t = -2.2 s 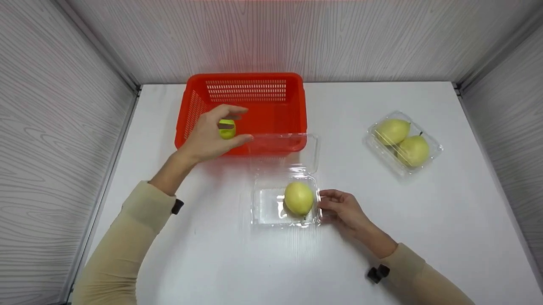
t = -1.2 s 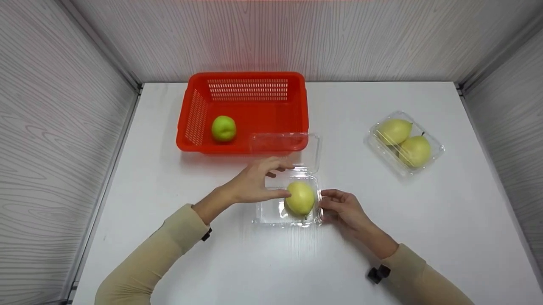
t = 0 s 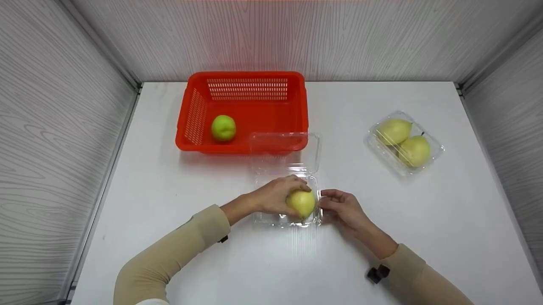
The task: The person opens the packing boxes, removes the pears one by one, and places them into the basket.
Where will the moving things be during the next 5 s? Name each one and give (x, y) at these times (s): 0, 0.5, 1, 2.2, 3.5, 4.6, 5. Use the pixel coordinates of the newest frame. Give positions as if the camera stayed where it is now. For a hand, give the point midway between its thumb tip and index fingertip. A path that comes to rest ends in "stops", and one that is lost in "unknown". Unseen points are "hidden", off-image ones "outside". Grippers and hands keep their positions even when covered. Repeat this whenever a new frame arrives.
yellow pear: (301, 202) (302, 203) (300, 203) (275, 174) (223, 117) (240, 128) (246, 134)
left hand: (303, 200) (304, 202) (301, 202) (278, 174) (225, 112) (241, 126) (240, 125)

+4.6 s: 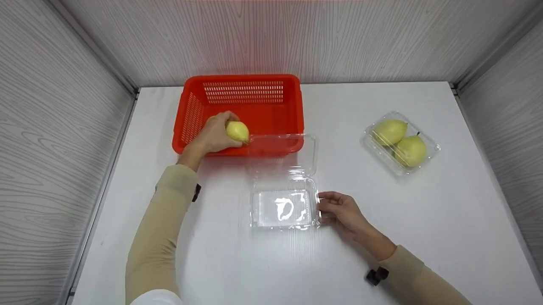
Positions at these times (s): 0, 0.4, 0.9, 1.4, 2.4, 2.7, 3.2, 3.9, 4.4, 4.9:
clear plastic clamshell box: (284, 202) (284, 202) (284, 202) (284, 202) (284, 202) (284, 202) (284, 202) (278, 208) (272, 214) (263, 221)
left hand: (238, 129) (237, 128) (234, 124) (233, 130) (234, 168) (237, 180) (245, 191) (243, 195) (237, 199) (227, 209)
right hand: (313, 198) (313, 198) (313, 199) (313, 199) (313, 199) (313, 198) (312, 200) (307, 200) (300, 202) (292, 210)

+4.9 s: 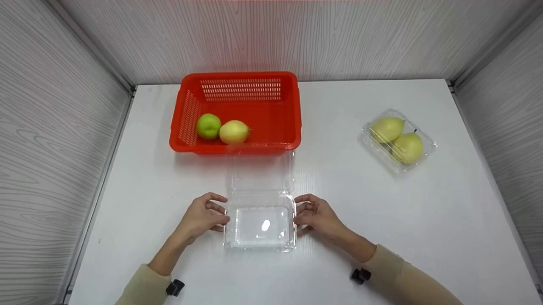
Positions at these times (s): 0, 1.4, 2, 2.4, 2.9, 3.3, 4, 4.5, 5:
clear plastic clamshell box: (260, 219) (232, 224) (218, 218) (209, 216) stops
left hand: (225, 206) (198, 212) (184, 206) (175, 203) (173, 196) (187, 183) (260, 171) (309, 167) (335, 150)
right hand: (290, 208) (263, 216) (247, 209) (239, 206) (243, 202) (267, 196) (318, 188) (353, 177) (383, 173)

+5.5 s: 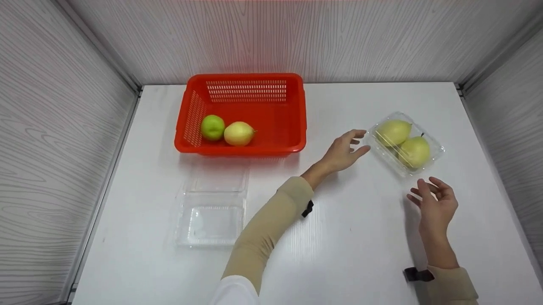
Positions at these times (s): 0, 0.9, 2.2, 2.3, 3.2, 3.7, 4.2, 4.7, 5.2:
clear box with two pears: (405, 144) (405, 144) (396, 145) (395, 145) (383, 146) (377, 148) (369, 152) (364, 157) (358, 163)
left hand: (363, 135) (375, 126) (362, 135) (361, 135) (349, 141) (343, 145) (337, 152) (331, 160) (325, 168)
right hand: (418, 175) (420, 164) (415, 164) (414, 164) (406, 162) (401, 161) (396, 164) (391, 168) (385, 172)

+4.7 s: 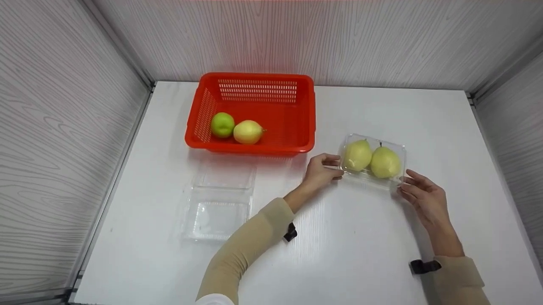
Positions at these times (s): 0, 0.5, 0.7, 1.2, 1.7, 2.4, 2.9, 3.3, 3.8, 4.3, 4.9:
clear box with two pears: (372, 161) (365, 166) (362, 169) (354, 174) (354, 174) (349, 179) (340, 183) (331, 186) stops
left hand: (338, 162) (332, 170) (328, 173) (322, 179) (316, 171) (315, 174) (305, 180) (297, 185) (292, 186) (291, 193) (290, 196)
right hand: (398, 173) (392, 176) (390, 178) (382, 182) (387, 175) (377, 179) (368, 184) (361, 185) (358, 187) (360, 191) (327, 206)

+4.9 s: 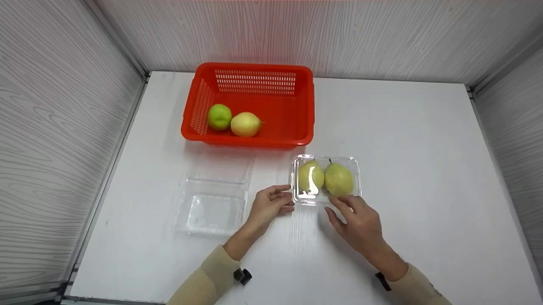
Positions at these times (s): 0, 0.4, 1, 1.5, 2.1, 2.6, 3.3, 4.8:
left hand: (288, 189) (290, 189) (291, 189) (292, 190) (292, 190) (293, 193) (290, 176) (291, 193)
right hand: (325, 199) (304, 203) (299, 198) (301, 199) (302, 199) (303, 202) (340, 187) (346, 169)

